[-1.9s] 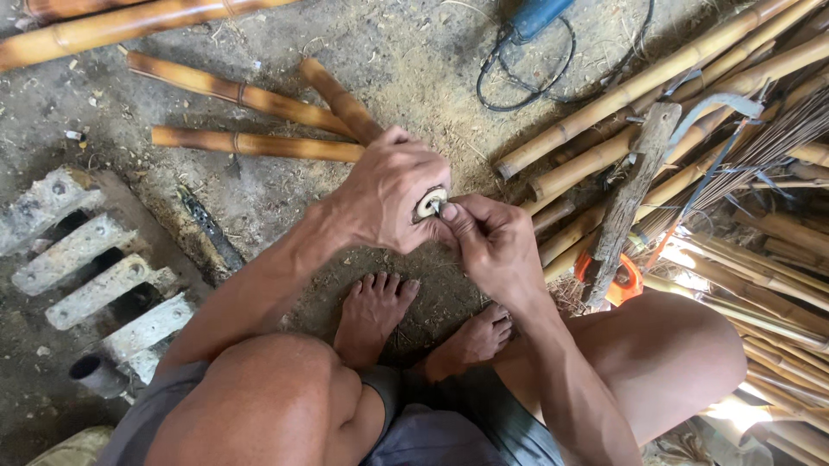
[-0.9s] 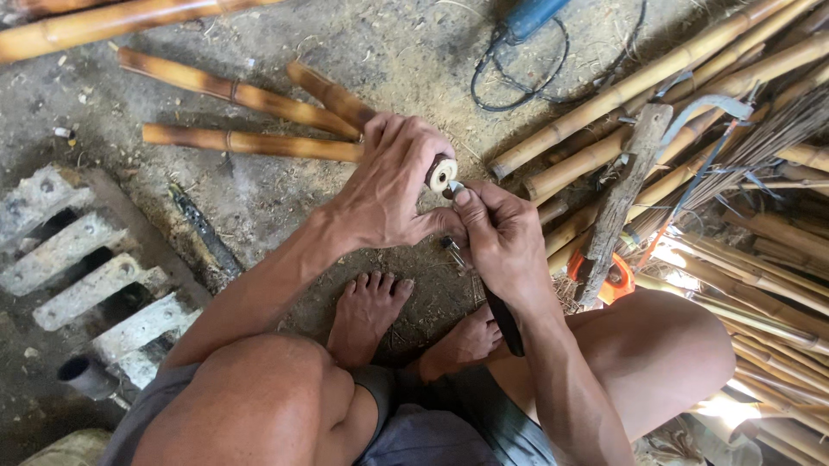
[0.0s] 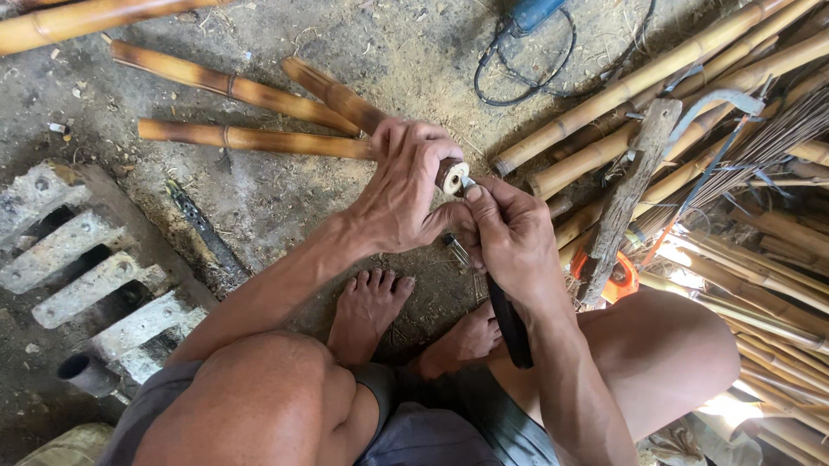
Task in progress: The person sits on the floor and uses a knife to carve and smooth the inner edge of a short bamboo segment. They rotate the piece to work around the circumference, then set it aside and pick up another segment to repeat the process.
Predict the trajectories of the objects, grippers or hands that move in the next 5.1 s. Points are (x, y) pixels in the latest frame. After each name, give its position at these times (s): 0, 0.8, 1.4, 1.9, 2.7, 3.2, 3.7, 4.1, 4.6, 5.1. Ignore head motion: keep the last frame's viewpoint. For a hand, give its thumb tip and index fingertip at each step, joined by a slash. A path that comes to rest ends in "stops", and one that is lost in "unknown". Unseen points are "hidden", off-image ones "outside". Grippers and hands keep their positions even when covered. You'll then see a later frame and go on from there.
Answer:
black-handled carving knife: (495, 285) (454, 178) (494, 278) (490, 281) (459, 181) (489, 275) (494, 282) (462, 190) (488, 278) (491, 286)
left hand: (472, 217)/(455, 157) (451, 196)/(436, 151) (475, 222)/(460, 148) (482, 214)/(461, 153) (459, 220)/(449, 179) (470, 199)/(462, 146) (467, 210)/(459, 155) (474, 225)/(454, 171) (476, 229)/(459, 159) (478, 224)/(456, 165)
right hand: (477, 188)/(460, 214) (451, 186)/(440, 183) (479, 177)/(460, 179) (481, 176)/(465, 181) (465, 187)/(454, 187) (478, 182)/(455, 190) (471, 188)/(457, 214) (467, 186)/(453, 197) (456, 189)/(449, 227) (467, 183)/(458, 224)

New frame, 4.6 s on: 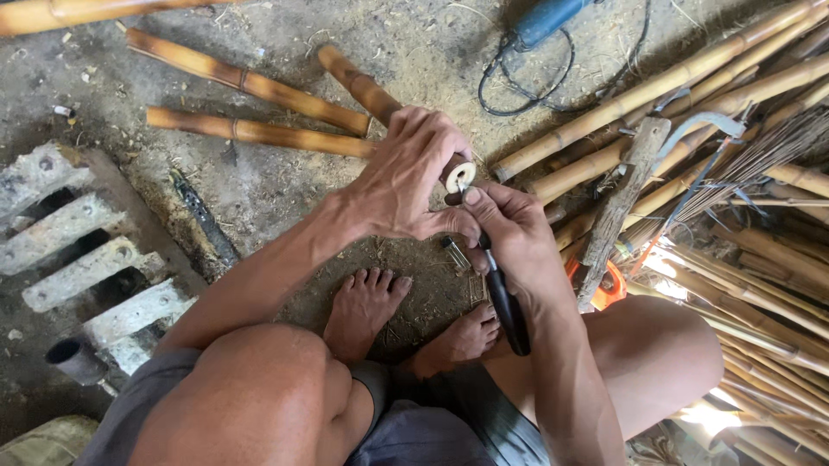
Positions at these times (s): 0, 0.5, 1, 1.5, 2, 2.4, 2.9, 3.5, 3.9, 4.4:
black-handled carving knife: (494, 272) (496, 280) (466, 178) (468, 179) (457, 184) (518, 236) (516, 231) (531, 241) (515, 270) (496, 263)
short scorched bamboo segment: (390, 113) (390, 115) (387, 111) (387, 110) (384, 112) (288, 103) (247, 98) (296, 101) (284, 143) (257, 192)
short scorched bamboo segment: (245, 82) (245, 82) (245, 82) (245, 82) (245, 82) (245, 82) (244, 119) (309, 112) (284, 120) (271, 159)
short scorched bamboo segment: (260, 133) (260, 133) (260, 133) (260, 133) (260, 133) (260, 133) (257, 147) (323, 120) (305, 122) (300, 140)
left hand: (482, 226)/(467, 159) (484, 222)/(463, 166) (473, 220)/(450, 171) (474, 207)/(455, 173) (468, 233)/(442, 182) (445, 179)/(421, 167) (312, 163)/(332, 106) (327, 114)/(320, 58) (254, 64)/(194, 68) (387, 207)/(385, 178)
right hand: (465, 187)/(457, 222) (476, 181)/(466, 220) (470, 181)/(457, 185) (469, 182)/(461, 179) (460, 187)/(453, 193) (538, 181)/(507, 185) (527, 183)/(509, 188) (539, 195)/(524, 202) (520, 193)/(510, 191) (493, 194)/(483, 200)

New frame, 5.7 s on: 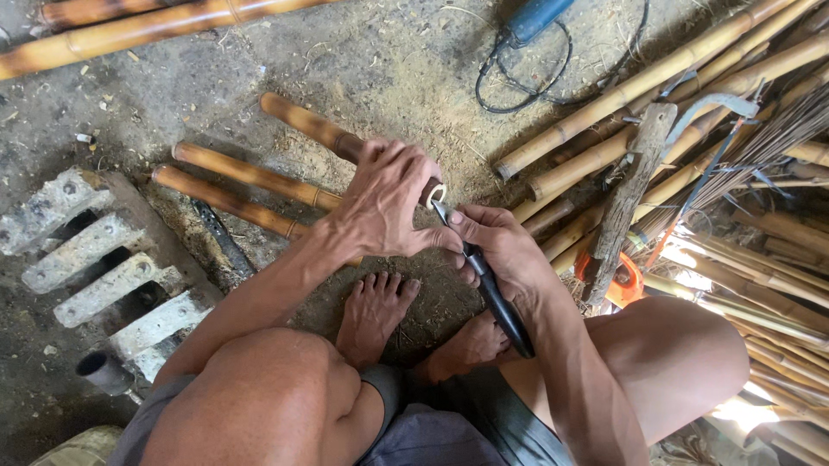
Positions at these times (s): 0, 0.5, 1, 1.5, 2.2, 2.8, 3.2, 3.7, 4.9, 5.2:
black-handled carving knife: (486, 278) (485, 269) (492, 234) (476, 261) (474, 266) (483, 251) (486, 232) (475, 234) (476, 249) (471, 232)
short scorched bamboo segment: (347, 145) (350, 144) (350, 121) (349, 127) (343, 130) (349, 135) (350, 141) (341, 139) (336, 125) (335, 128)
left hand: (465, 252)/(434, 185) (461, 246)/(429, 188) (439, 168)/(431, 133) (460, 222)/(436, 147) (456, 235)/(431, 165) (467, 227)/(435, 175) (453, 204)/(428, 187) (462, 222)/(433, 177) (458, 220)/(425, 164) (461, 219)/(427, 173)
right hand: (442, 207)/(449, 237) (449, 213)/(450, 242) (509, 189)/(505, 186) (465, 208)/(457, 228) (443, 197)/(445, 229) (459, 208)/(456, 231) (461, 207)/(461, 224) (454, 211)/(452, 230) (448, 199)/(448, 222) (454, 201)/(453, 222)

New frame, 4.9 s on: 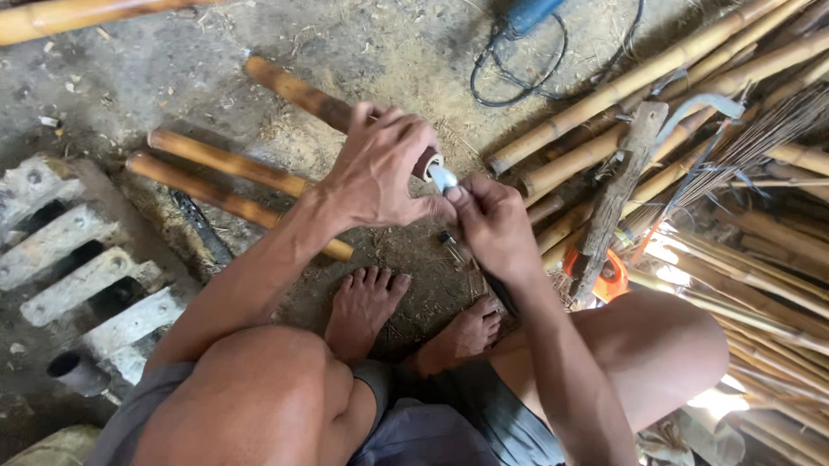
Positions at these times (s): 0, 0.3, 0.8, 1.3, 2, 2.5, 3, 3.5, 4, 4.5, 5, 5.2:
black-handled carving knife: (477, 246) (471, 229) (476, 254) (482, 210) (477, 219) (477, 247) (479, 211) (485, 247) (486, 245) (486, 207) (485, 204) (490, 242)
short scorched bamboo segment: (341, 115) (339, 117) (346, 110) (346, 115) (344, 112) (335, 105) (349, 102) (353, 100) (352, 96) (356, 95) (357, 90) (362, 88)
left hand: (460, 217)/(426, 157) (462, 215)/(428, 166) (453, 206)/(441, 147) (460, 187)/(434, 158) (448, 195)/(435, 151) (453, 212)/(432, 151) (459, 193)/(434, 148) (467, 213)/(439, 147) (470, 210)/(439, 143) (466, 184)/(439, 147) (466, 190)/(441, 150) (466, 186)/(449, 141)
right hand: (450, 194)/(449, 217) (455, 196)/(453, 218) (454, 187)/(447, 213) (466, 184)/(464, 206) (452, 196)/(452, 211) (453, 188)/(450, 216) (457, 181)/(457, 204) (454, 183)/(458, 215) (462, 184)/(462, 213) (478, 178)/(471, 201) (467, 179)/(466, 197) (468, 177)/(465, 211)

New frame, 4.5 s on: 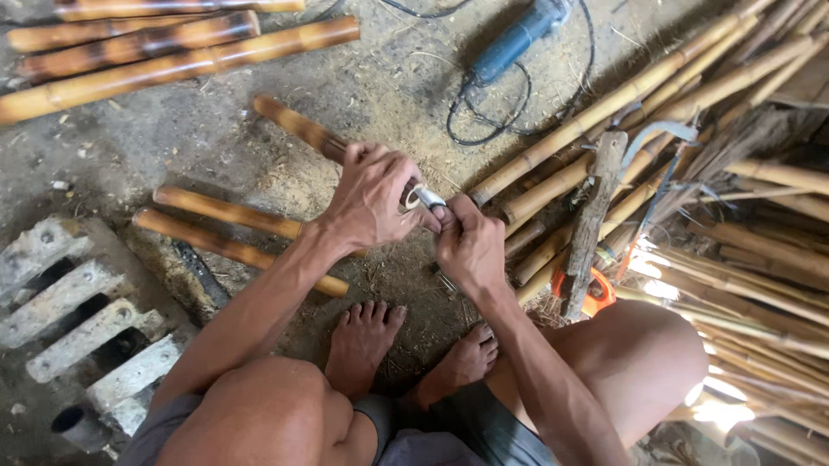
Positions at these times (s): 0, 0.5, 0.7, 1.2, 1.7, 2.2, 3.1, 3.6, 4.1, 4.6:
black-handled carving knife: (457, 236) (455, 233) (463, 266) (456, 265) (456, 264) (455, 249) (451, 238) (446, 241) (455, 273) (457, 248)
left hand: (438, 216)/(411, 186) (438, 222)/(413, 188) (436, 218)/(418, 181) (432, 222)/(418, 181) (438, 239)/(411, 188) (427, 217)/(417, 178) (430, 217)/(410, 182) (427, 220)/(406, 192) (435, 251)/(408, 192) (427, 211)/(418, 179)
right hand: (447, 211)/(443, 231) (437, 212)/(439, 228) (437, 210)/(437, 240) (432, 209)/(431, 239) (428, 215)/(428, 240) (428, 216)/(431, 234) (429, 206)/(429, 231) (433, 220)/(436, 235) (427, 221)/(424, 245) (437, 214)/(440, 231)

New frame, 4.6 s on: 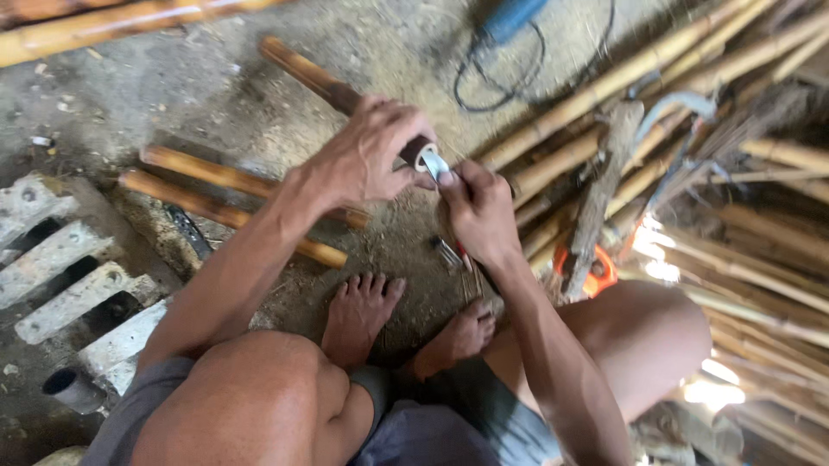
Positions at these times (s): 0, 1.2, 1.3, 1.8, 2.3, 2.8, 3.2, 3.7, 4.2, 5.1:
black-handled carving knife: (464, 217) (459, 242) (461, 241) (464, 236) (465, 220) (462, 240) (458, 209) (462, 235) (458, 240) (454, 237)
left hand: (433, 177)/(426, 143) (441, 204)/(419, 140) (441, 198)/(422, 139) (445, 198)/(420, 144) (427, 174)/(424, 148) (441, 211)/(412, 149) (426, 180)/(410, 162) (425, 178)/(427, 148) (444, 212)/(422, 141) (433, 209)/(410, 150)
right hand: (444, 182)/(446, 199) (430, 182)/(438, 206) (434, 178)/(436, 210) (441, 183)/(438, 207) (443, 180)/(443, 203) (431, 181)/(439, 213) (454, 183)/(446, 201) (435, 176)/(442, 203) (430, 178)/(430, 208) (424, 187)/(431, 214)

